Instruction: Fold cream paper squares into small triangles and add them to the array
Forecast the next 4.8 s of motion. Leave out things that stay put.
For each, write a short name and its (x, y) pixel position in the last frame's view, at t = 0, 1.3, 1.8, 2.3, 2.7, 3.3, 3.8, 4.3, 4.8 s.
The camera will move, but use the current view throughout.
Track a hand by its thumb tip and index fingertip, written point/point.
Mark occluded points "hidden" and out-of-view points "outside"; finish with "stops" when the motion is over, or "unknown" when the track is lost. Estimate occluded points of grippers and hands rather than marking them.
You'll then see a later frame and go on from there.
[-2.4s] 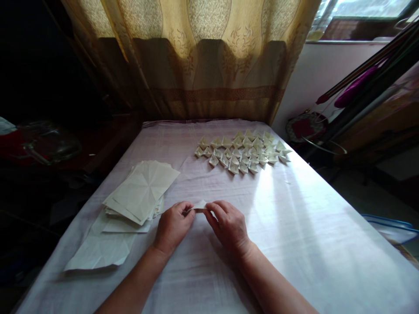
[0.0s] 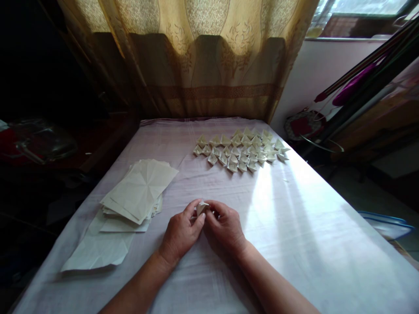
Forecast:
left hand: (201, 216)/(200, 200) (197, 217)/(201, 202) (203, 216)/(199, 202) (201, 218)/(194, 195) (202, 217)/(195, 196) (202, 213)/(196, 197) (200, 213)/(195, 196) (202, 209)/(199, 211) (199, 206)/(199, 215)
right hand: (208, 209)/(201, 205) (212, 212)/(201, 206) (210, 217)/(198, 209) (206, 211)/(204, 217) (206, 211)/(204, 217) (206, 209)/(204, 217) (203, 206)/(200, 211) (204, 202)/(201, 207) (204, 203)/(201, 207)

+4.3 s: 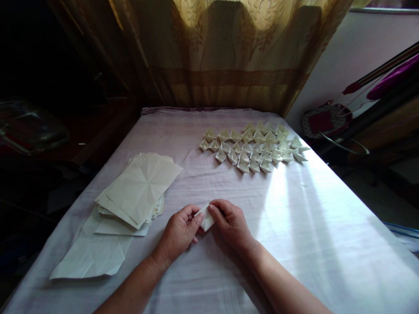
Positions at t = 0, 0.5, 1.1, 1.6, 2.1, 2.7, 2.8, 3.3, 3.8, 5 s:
small folded cream paper: (206, 218) (206, 219) (207, 218) (203, 209) stops
left hand: (209, 216)/(205, 215) (206, 212)/(204, 219) (201, 215)/(205, 209) (195, 213)/(196, 201) (199, 221)/(205, 214) (192, 229)/(205, 217) (191, 229)/(206, 217) (196, 222)/(201, 211) (198, 217)/(202, 211) (199, 229)/(208, 220)
right hand: (211, 206)/(208, 211) (211, 207)/(207, 211) (210, 205)/(207, 210) (216, 207)/(207, 200) (209, 210)/(202, 203) (215, 209)/(207, 198) (219, 211)/(212, 204) (217, 215)/(212, 208) (210, 216)/(204, 215) (214, 223)/(204, 213)

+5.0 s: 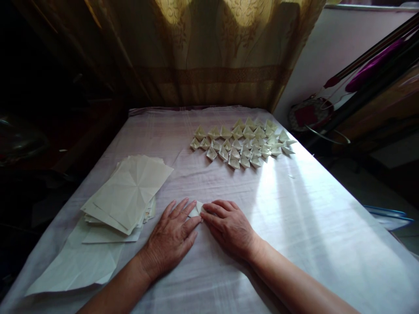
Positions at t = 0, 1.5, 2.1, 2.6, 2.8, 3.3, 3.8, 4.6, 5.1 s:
left hand: (193, 229)/(201, 219) (197, 222)/(199, 220) (196, 234)/(203, 221) (196, 239)/(200, 222) (196, 239)/(199, 222) (195, 237)/(200, 221) (189, 230)/(198, 218) (199, 219)/(201, 216) (193, 213)/(192, 215)
right hand: (207, 222)/(197, 213) (212, 223)/(206, 210) (202, 211)/(198, 197) (210, 226)/(204, 211) (213, 223)/(210, 206) (204, 220)/(198, 205) (209, 217)/(204, 203) (208, 216)/(206, 213) (211, 211)/(208, 212)

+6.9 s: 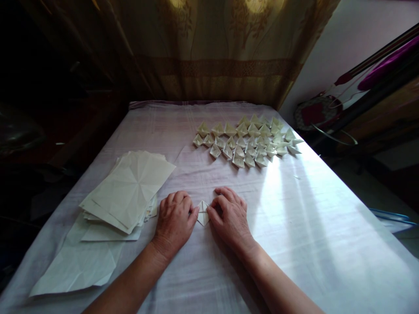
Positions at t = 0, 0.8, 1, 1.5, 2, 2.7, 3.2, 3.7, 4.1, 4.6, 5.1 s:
small folded cream paper: (203, 213) (199, 214) (199, 215) (200, 214) (200, 214) (204, 215) (203, 219) (210, 199) (205, 210) (206, 215) (207, 214)
left hand: (195, 207)/(192, 212) (190, 208)/(191, 208) (190, 208)/(191, 208) (191, 209)/(191, 208) (190, 209)/(191, 208) (202, 206)/(202, 206) (200, 212)/(200, 212) (205, 201)/(203, 202) (196, 211)/(203, 207) (199, 221)/(200, 221) (199, 213)/(195, 218)
right hand: (212, 207)/(211, 208) (207, 208)/(205, 208) (207, 205)/(206, 207) (205, 200)/(207, 205) (205, 207)/(207, 203) (217, 208)/(214, 207) (224, 205)/(217, 203) (215, 209)/(216, 197) (215, 211)/(208, 212) (212, 223)/(208, 222) (214, 214)/(215, 221)

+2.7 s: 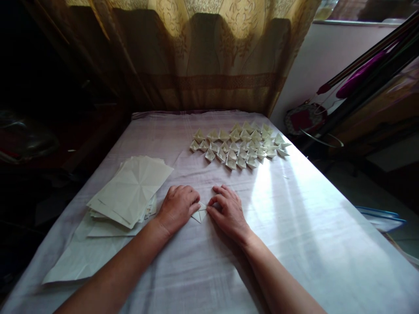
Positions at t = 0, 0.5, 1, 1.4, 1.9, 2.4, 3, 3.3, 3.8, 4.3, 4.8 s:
small folded cream paper: (200, 213) (198, 216) (204, 196) (200, 207) (201, 213) stops
left hand: (197, 204)/(198, 204) (196, 210)/(196, 209) (199, 198)/(198, 200) (192, 208)/(198, 204) (195, 218)/(196, 218) (195, 210)/(192, 216) (196, 210)/(190, 214) (196, 211)/(191, 214) (197, 213)/(194, 213) (194, 218)/(196, 220) (197, 212)/(195, 216)
right hand: (212, 206)/(209, 205) (218, 202)/(212, 201) (209, 205)/(210, 195) (209, 207)/(202, 209) (207, 219)/(203, 218) (209, 211)/(209, 218) (208, 212)/(210, 215) (209, 212)/(208, 214) (212, 215)/(210, 217) stops

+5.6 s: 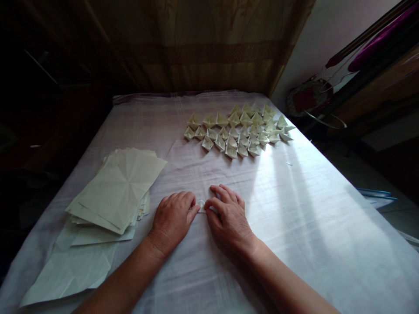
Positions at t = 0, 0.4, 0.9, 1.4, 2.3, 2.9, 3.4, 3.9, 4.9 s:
small folded cream paper: (202, 207) (198, 208) (195, 208) (195, 207) (202, 205) (198, 198) (190, 175) (193, 176) (194, 175)
left hand: (196, 206)/(193, 208) (195, 206)/(190, 211) (187, 207)/(187, 210) (187, 206)/(188, 207) (189, 209)/(195, 206) (191, 201)/(194, 199) (182, 176)/(187, 178) (188, 178)/(189, 182) (187, 179)/(190, 177)
right hand: (209, 208)/(204, 208) (200, 199)/(205, 208) (201, 199)/(205, 204) (203, 196)/(203, 200) (212, 212)/(207, 206) (206, 197)/(202, 199) (193, 177)/(192, 168) (195, 180)/(192, 168) (197, 174)/(194, 174)

